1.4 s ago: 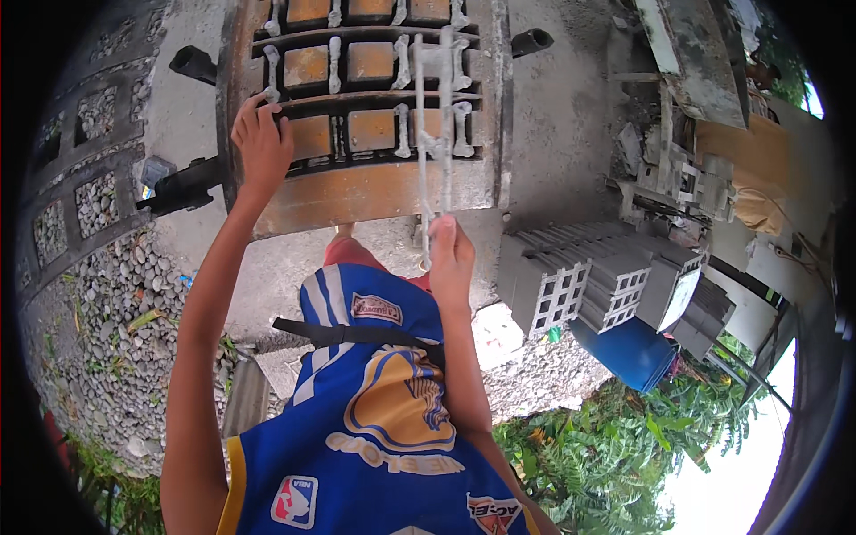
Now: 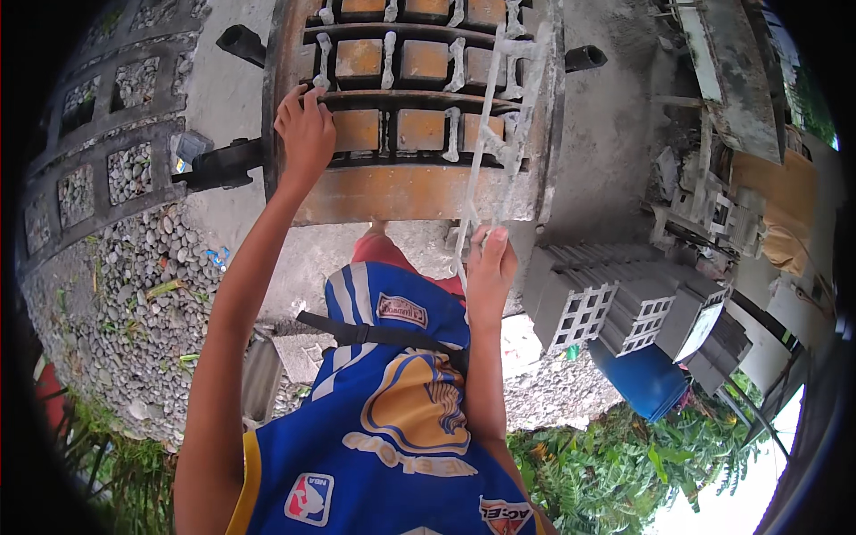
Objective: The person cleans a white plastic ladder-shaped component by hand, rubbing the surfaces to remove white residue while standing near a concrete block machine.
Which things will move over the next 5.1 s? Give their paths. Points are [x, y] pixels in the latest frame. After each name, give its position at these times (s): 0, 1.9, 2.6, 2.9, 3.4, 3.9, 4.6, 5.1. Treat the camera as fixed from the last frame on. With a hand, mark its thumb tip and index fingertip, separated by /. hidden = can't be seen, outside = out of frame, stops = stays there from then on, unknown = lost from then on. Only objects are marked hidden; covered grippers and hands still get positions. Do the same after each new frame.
white ladder-shaped frame: [503, 147] [423, 61] [534, 150] [554, 128] [560, 98] [584, 58] [571, 31] outside
left hand: [322, 103]/[320, 87] [332, 95]/[319, 84] [331, 98]/[318, 85] [326, 96]/[310, 84] [326, 96]/[311, 82] [320, 100]/[302, 89] [335, 97]/[317, 88] [336, 101]/[320, 92]
right hand: [496, 224]/[470, 243] [441, 137]/[428, 156] [558, 153]/[530, 167] [564, 144]/[533, 157] [565, 130]/[532, 146] [589, 74]/[556, 87] [584, 21]/[571, 40] outside

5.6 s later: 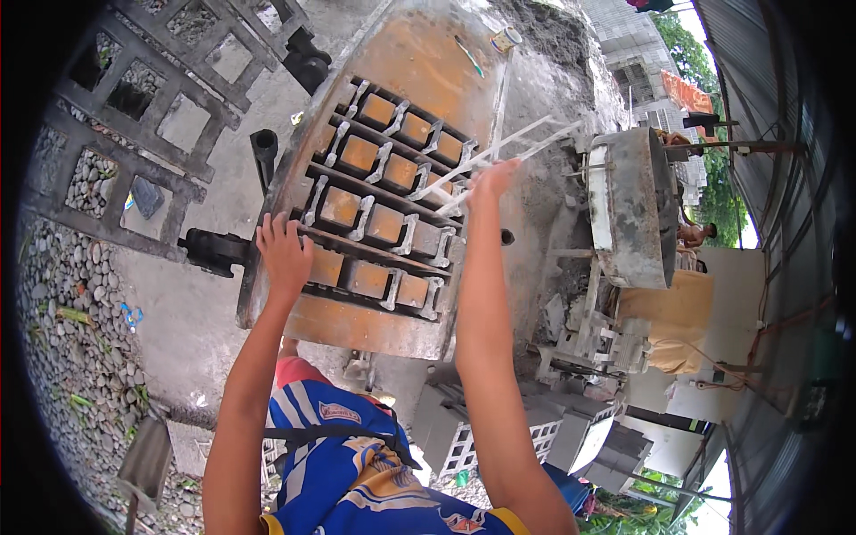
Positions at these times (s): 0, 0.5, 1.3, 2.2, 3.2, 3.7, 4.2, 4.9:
white ladder-shaped frame: [492, 163] [493, 173] [496, 193] [427, 170] [427, 135] [441, 128] [401, 121] [385, 124]
left hand: [303, 232]/[295, 220] [301, 232]/[294, 220] [294, 228]/[290, 218] [285, 241]/[289, 222] [285, 240]/[290, 220] [285, 238]/[291, 221] [286, 241]/[292, 227] [287, 244]/[291, 226]
right hand: [517, 152]/[494, 158] [521, 174]/[497, 172] [514, 192]/[489, 183] [447, 163]/[421, 176] [440, 140]/[436, 168] [456, 134]/[450, 160] [411, 125]/[412, 148] [400, 136]/[414, 147]

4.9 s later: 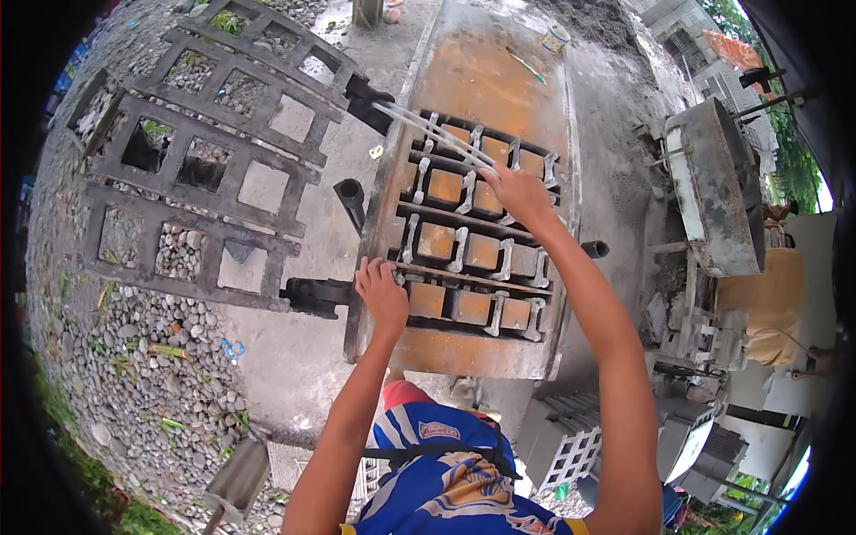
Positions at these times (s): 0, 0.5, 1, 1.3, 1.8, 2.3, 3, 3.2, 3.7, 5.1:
white ladder-shaped frame: [463, 156] [492, 156] [491, 161] [467, 168] [477, 197] [465, 173] [454, 187] [480, 202] [515, 268] [453, 381]
left hand: [388, 282]/[390, 265] [391, 277]/[393, 262] [390, 278]/[393, 262] [388, 279]/[390, 263] [388, 281]/[392, 263] [390, 278]/[393, 261] [394, 276]/[395, 262] [394, 273]/[395, 259] [387, 274]/[390, 267] [454, 376]/[457, 394]
right hand: [481, 167]/[496, 174] [489, 164]/[505, 169] [488, 171]/[503, 175] [489, 184]/[502, 197] [494, 216]/[495, 235] [484, 196]/[489, 214] [482, 219]/[495, 220] [503, 222]/[516, 227] [535, 287]/[533, 305] [464, 432]/[469, 419]

